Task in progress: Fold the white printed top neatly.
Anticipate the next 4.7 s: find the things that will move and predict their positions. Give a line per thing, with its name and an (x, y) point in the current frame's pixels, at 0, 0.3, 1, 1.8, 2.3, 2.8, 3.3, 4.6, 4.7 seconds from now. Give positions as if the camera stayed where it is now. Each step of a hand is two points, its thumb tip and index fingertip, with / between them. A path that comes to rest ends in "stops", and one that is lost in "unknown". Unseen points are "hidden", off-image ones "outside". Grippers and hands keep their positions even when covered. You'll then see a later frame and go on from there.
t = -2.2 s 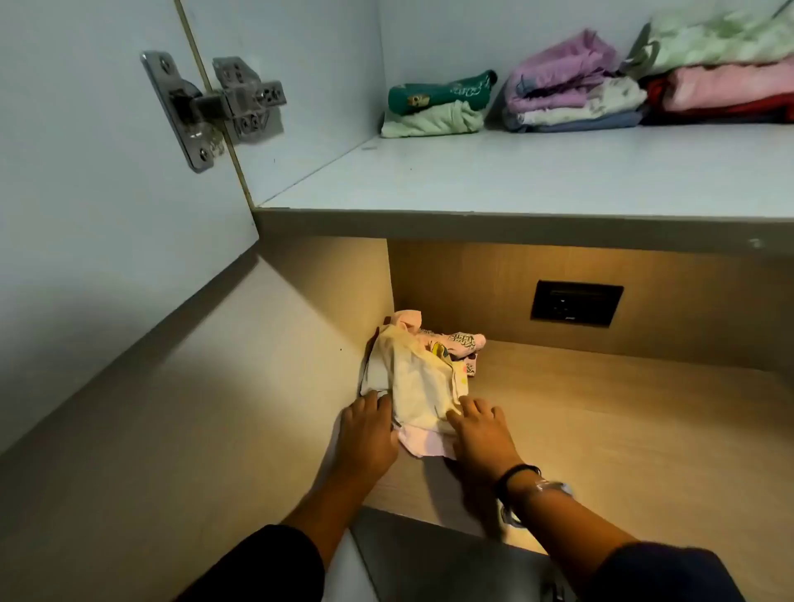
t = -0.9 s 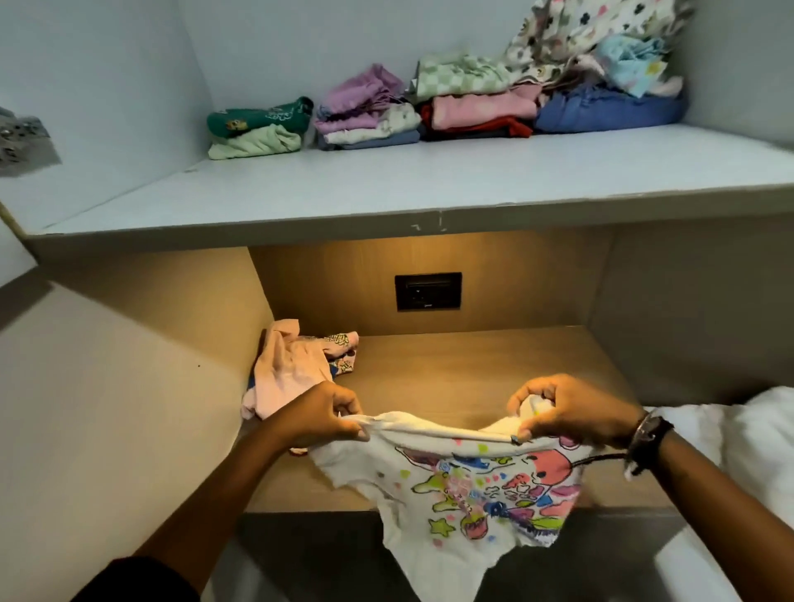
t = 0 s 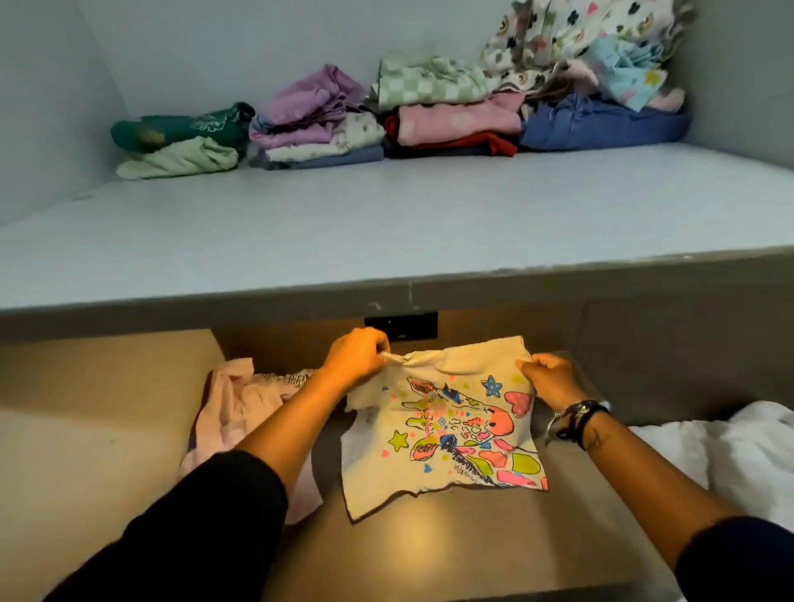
white printed top: (444, 425) (433, 437) (441, 435) (478, 460) (479, 469) (482, 504) (462, 474) (477, 512) (474, 509)
left hand: (379, 358)/(386, 358) (376, 426)/(378, 426) (383, 438)/(382, 416) (417, 550)/(432, 514) (427, 549)/(436, 549) (432, 504)/(447, 499) (420, 426)/(413, 410) (434, 484)/(426, 503) (431, 478)/(425, 499)
right hand: (518, 365)/(520, 375) (537, 411)/(529, 406) (474, 454)/(487, 430) outside/(465, 523) (500, 556)/(488, 546) (519, 512)/(521, 520) (484, 431)/(499, 413) (490, 468)/(504, 487) (483, 484)/(497, 473)

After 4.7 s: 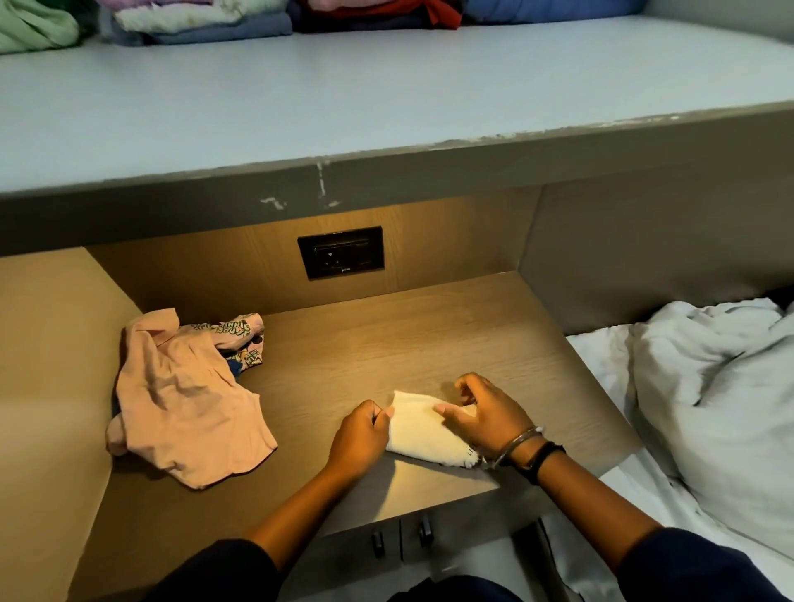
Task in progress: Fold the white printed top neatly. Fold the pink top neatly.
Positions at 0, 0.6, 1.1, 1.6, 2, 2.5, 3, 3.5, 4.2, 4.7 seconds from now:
white printed top: (429, 432) (435, 424) (519, 395) (560, 394) (557, 394) (559, 404) stops
pink floral top: (186, 403) (186, 403) (186, 403) (186, 403) (186, 403) (195, 403) (172, 394) (269, 396) (340, 381) (416, 418)
left hand: (387, 407)/(382, 427) (422, 414)/(419, 422) (510, 370)/(513, 367) (553, 395)/(551, 366) (525, 401)/(525, 372) (204, 474)/(184, 408) (232, 418)/(217, 408) (180, 387)/(189, 357) (150, 375)/(193, 359) (317, 336)/(305, 371)
right hand: (437, 406)/(451, 393) (434, 427)/(448, 414) (523, 378)/(515, 380) (562, 388)/(562, 363) (559, 399)/(564, 366) (252, 469)/(248, 446) (232, 392)/(243, 396) (361, 372)/(354, 319) (489, 251)/(463, 254) (464, 283)/(481, 312)

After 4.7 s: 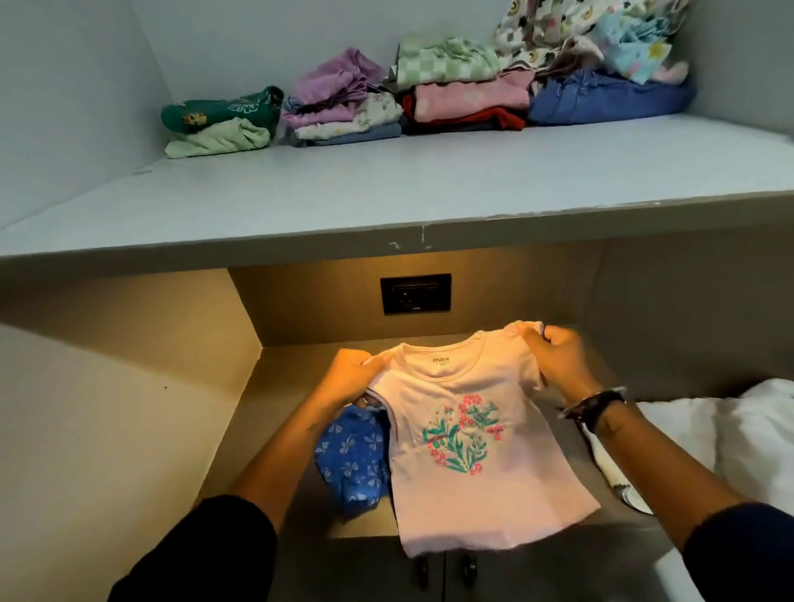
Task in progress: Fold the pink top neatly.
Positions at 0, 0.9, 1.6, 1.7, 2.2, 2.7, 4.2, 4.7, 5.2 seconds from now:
pink floral top: (469, 441) (465, 456) (458, 311) (462, 287) (482, 490) (472, 457) (471, 454) (462, 456) (483, 464)
left hand: (391, 355)/(379, 382) (410, 369)/(409, 358) (422, 255)/(417, 272) (419, 271)/(418, 286) (459, 545)/(445, 537) (437, 419)/(433, 407) (448, 435)/(435, 442) (444, 452)/(407, 450) (481, 454)/(474, 459)
right hand: (520, 324)/(534, 350) (456, 358)/(443, 354) (506, 253)/(499, 258) (513, 262)/(498, 257) (526, 504)/(532, 512) (486, 413)/(497, 401) (483, 451)/(490, 442) (479, 455)/(483, 433) (496, 475)/(506, 480)

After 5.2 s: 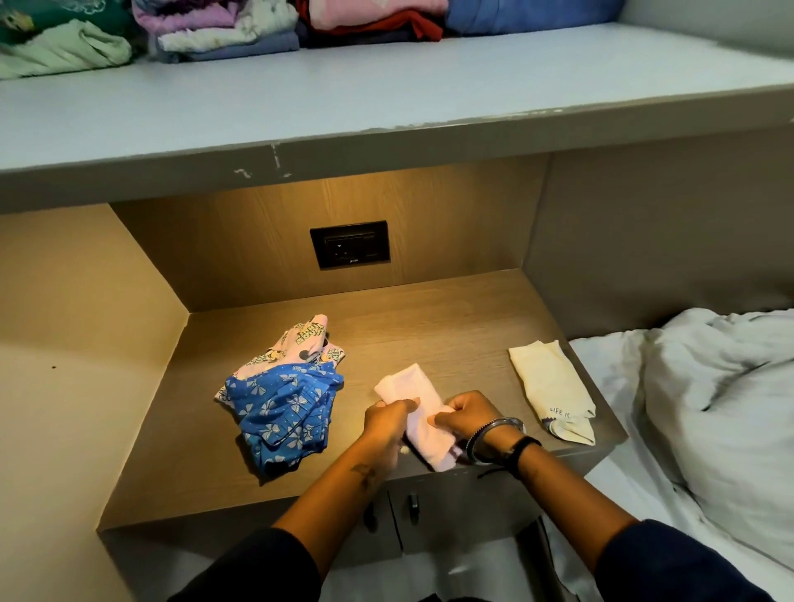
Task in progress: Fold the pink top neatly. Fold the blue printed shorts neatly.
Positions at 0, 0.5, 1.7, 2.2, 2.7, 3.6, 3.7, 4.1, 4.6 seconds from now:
pink floral top: (419, 412) (510, 367) (557, 379) stops
blue bow-print shorts: (283, 410) (283, 410) (283, 410) (267, 414) (176, 386) outside outside outside outside
left hand: (417, 403)/(412, 408) (505, 359)/(494, 351) (363, 390)/(351, 361) (266, 400)/(272, 386) (169, 304)/(161, 308) (342, 449)/(326, 454) (361, 457)/(355, 462) (306, 440)/(335, 463) (326, 408)/(313, 392)
right hand: (432, 421)/(442, 425) (521, 360)/(527, 358) (457, 374)/(456, 350) (305, 396)/(299, 377) (295, 311)/(288, 301) (413, 402)/(429, 416) (392, 426)/(405, 445) (337, 505)/(329, 447) (331, 394)/(319, 389)

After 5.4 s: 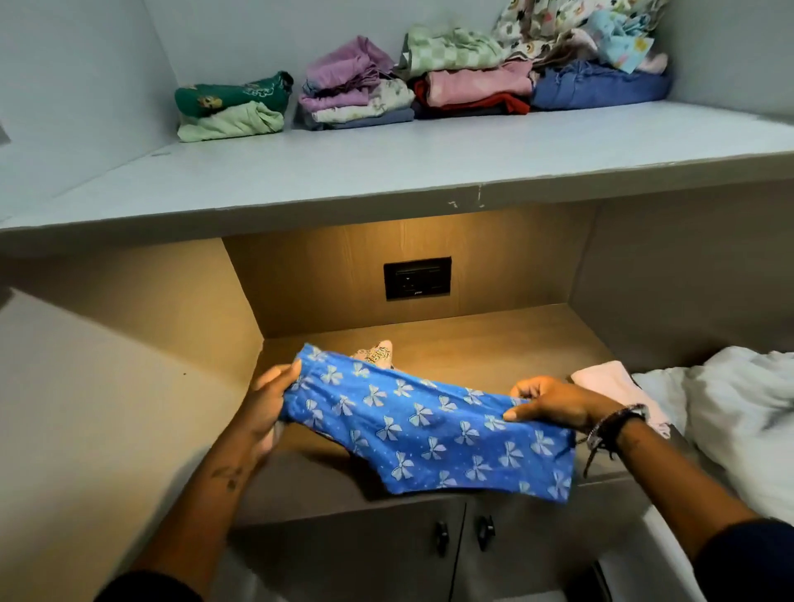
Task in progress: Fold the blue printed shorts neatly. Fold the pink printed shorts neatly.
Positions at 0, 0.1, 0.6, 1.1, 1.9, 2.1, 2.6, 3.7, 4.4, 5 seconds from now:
blue bow-print shorts: (428, 432) (419, 425) (417, 424) (449, 426) (479, 410) (474, 413) (486, 406) (623, 378) (619, 408) (622, 405)
pink cartoon-print shorts: (376, 355) (376, 355) (376, 355) (376, 355) (376, 355) (376, 355) (376, 355) (376, 355) (376, 355) (369, 383)
left hand: (300, 366)/(312, 371) (305, 389)/(312, 396) (352, 378)/(343, 389) (398, 390)/(394, 406) (433, 391)/(431, 401) (463, 365)/(460, 385) (467, 399)/(450, 412) (611, 376)/(592, 377) (609, 400)/(594, 377) (340, 411)/(331, 380)
right hand: (503, 420)/(512, 415) (497, 403)/(511, 399) (450, 433)/(457, 405) (492, 407)/(486, 398) (445, 427)/(431, 420) (484, 413)/(471, 404) (500, 402)/(501, 402) (621, 379)/(624, 367) (613, 399)/(608, 375) (399, 421)/(401, 388)

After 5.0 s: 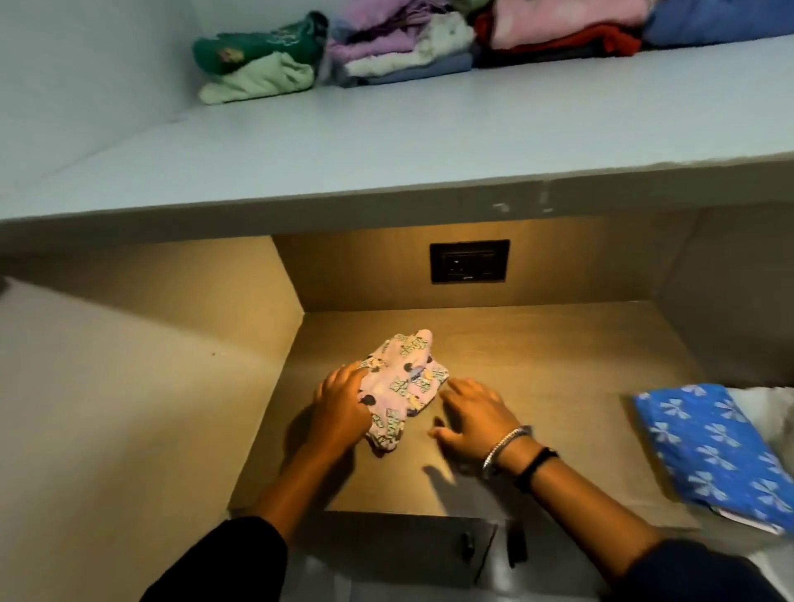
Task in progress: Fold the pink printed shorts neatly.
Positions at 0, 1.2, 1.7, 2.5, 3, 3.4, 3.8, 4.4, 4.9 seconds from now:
pink cartoon-print shorts: (398, 385) (422, 389) (416, 416) (396, 405) (402, 425) (414, 417) (451, 393) (482, 401) (473, 474)
left hand: (369, 405)/(363, 370) (368, 355)/(377, 359) (374, 343)/(375, 356) (335, 450)/(351, 426) (347, 393)/(352, 401) (424, 367)/(429, 346) (432, 325)/(442, 332) (477, 419)/(488, 404) (468, 438)/(447, 398)
right hand: (429, 428)/(436, 389) (454, 332)/(457, 338) (491, 328)/(507, 358) (431, 452)/(432, 440) (449, 420)/(426, 406) (428, 359)/(423, 350) (452, 330)/(461, 328) (490, 419)/(486, 407) (502, 451)/(515, 466)

